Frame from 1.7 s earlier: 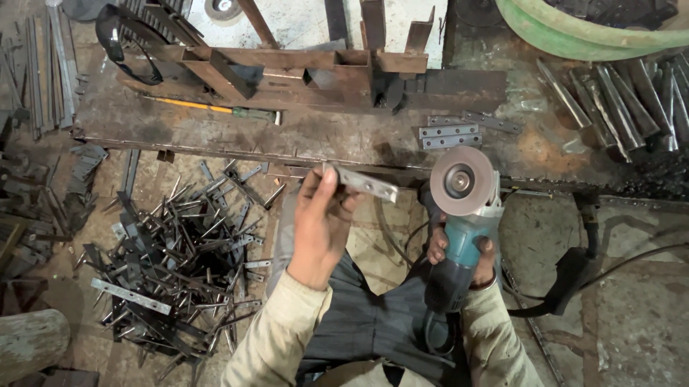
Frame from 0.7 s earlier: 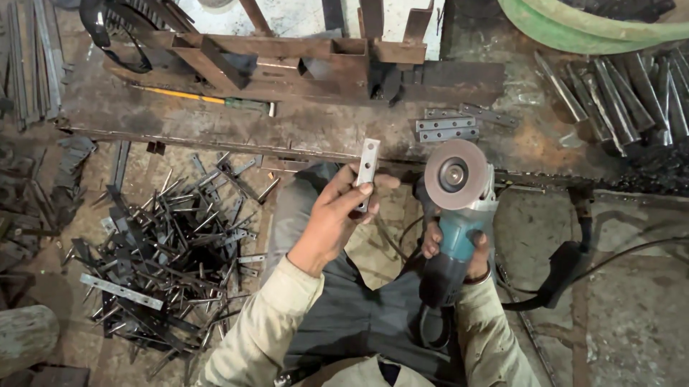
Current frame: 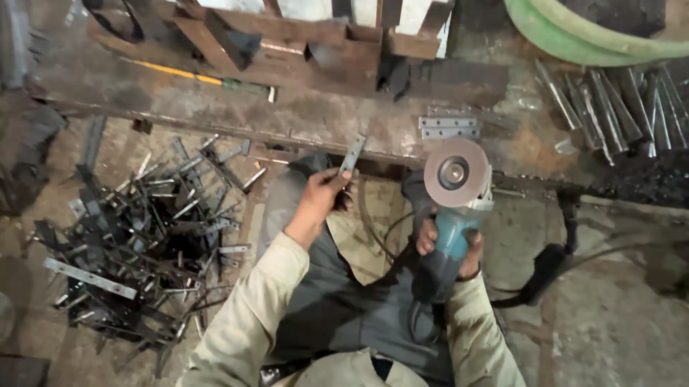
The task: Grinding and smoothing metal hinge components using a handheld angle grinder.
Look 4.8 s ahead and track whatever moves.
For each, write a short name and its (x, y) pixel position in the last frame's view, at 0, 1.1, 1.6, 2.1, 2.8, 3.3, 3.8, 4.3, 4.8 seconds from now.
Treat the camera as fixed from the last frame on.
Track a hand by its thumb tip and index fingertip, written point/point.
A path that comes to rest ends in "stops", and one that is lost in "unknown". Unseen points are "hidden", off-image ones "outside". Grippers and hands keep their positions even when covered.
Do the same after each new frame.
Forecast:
flat metal hinge plate with holes: (351, 159) (362, 147) (357, 152) (356, 153) (354, 153) (358, 150) (356, 152) (366, 148) (353, 147)
teal handheld angle grinder: (452, 220) (449, 199) (424, 193) (428, 192) (419, 190) (432, 185) (416, 185) (458, 194) (452, 206)
left hand: (348, 172)/(356, 176) (343, 155)/(348, 166) (341, 156)/(344, 163) (340, 157)/(345, 163) (339, 159)/(344, 165) (340, 159)/(345, 164) (342, 156)/(347, 163) (347, 157)/(351, 160) (343, 157)/(345, 144)
right hand: (477, 238)/(433, 213) (427, 227)/(474, 186) (401, 219)/(440, 179) (406, 217)/(448, 177) (399, 220)/(436, 174) (410, 214)/(449, 173) (396, 213)/(440, 173) (430, 218)/(472, 179) (427, 230)/(459, 191)

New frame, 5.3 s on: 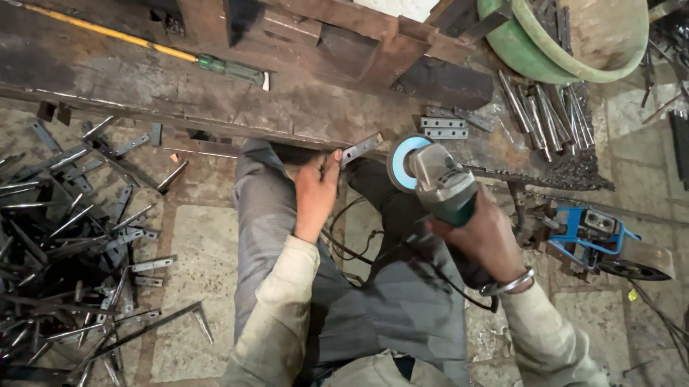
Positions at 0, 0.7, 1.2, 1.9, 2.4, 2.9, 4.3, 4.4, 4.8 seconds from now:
flat metal hinge plate with holes: (358, 149) (353, 144) (356, 147) (357, 153) (358, 149) (376, 163) (343, 162) stops
teal handheld angle grinder: (450, 202) (428, 191) (448, 191) (436, 186) (458, 188) (460, 213) (415, 190) (417, 189) (438, 196)
left hand: (337, 153)/(332, 166) (335, 153)/(330, 167) (335, 150)/(331, 159) (338, 153)/(336, 158) (337, 152)/(335, 158) (354, 166)/(355, 174) (340, 166)/(341, 172) (340, 166)/(342, 173) (349, 170)/(341, 172)
right hand: (429, 225)/(463, 185) (417, 215)/(446, 164) (431, 219)/(454, 174) (420, 213)/(453, 166) (438, 216)/(475, 170) (443, 237)/(472, 199) (399, 217)/(433, 172) (401, 218)/(433, 171) (421, 224)/(452, 181)

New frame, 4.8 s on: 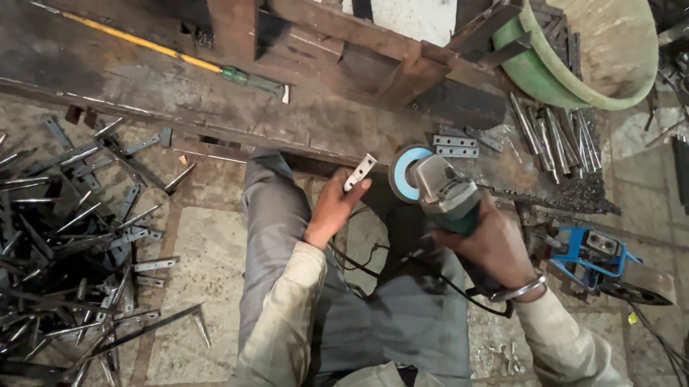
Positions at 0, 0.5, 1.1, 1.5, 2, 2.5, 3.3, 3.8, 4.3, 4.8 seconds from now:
flat metal hinge plate with holes: (358, 174) (354, 164) (353, 169) (352, 163) hidden hidden (355, 159) stops
teal handheld angle grinder: (453, 209) (450, 208) (428, 194) (456, 202) (438, 185) (440, 180) (466, 204) (446, 212) (437, 204) (441, 186)
left hand: (364, 179)/(355, 180) (347, 170)/(354, 179) (349, 170)/(351, 181) (350, 166)/(351, 167) (355, 164)/(358, 166) (355, 163)/(358, 159) (351, 171)/(346, 174) (348, 175)/(342, 171) (348, 175)/(342, 167) (347, 171)/(343, 164)
right hand: (435, 236)/(467, 194) (431, 237)/(465, 193) (412, 225)/(437, 172) (439, 230)/(460, 181) (425, 220)/(429, 166) (430, 217)/(426, 158) (449, 238)/(468, 193) (430, 241)/(468, 189) (419, 233)/(448, 178) (429, 223)/(426, 173)

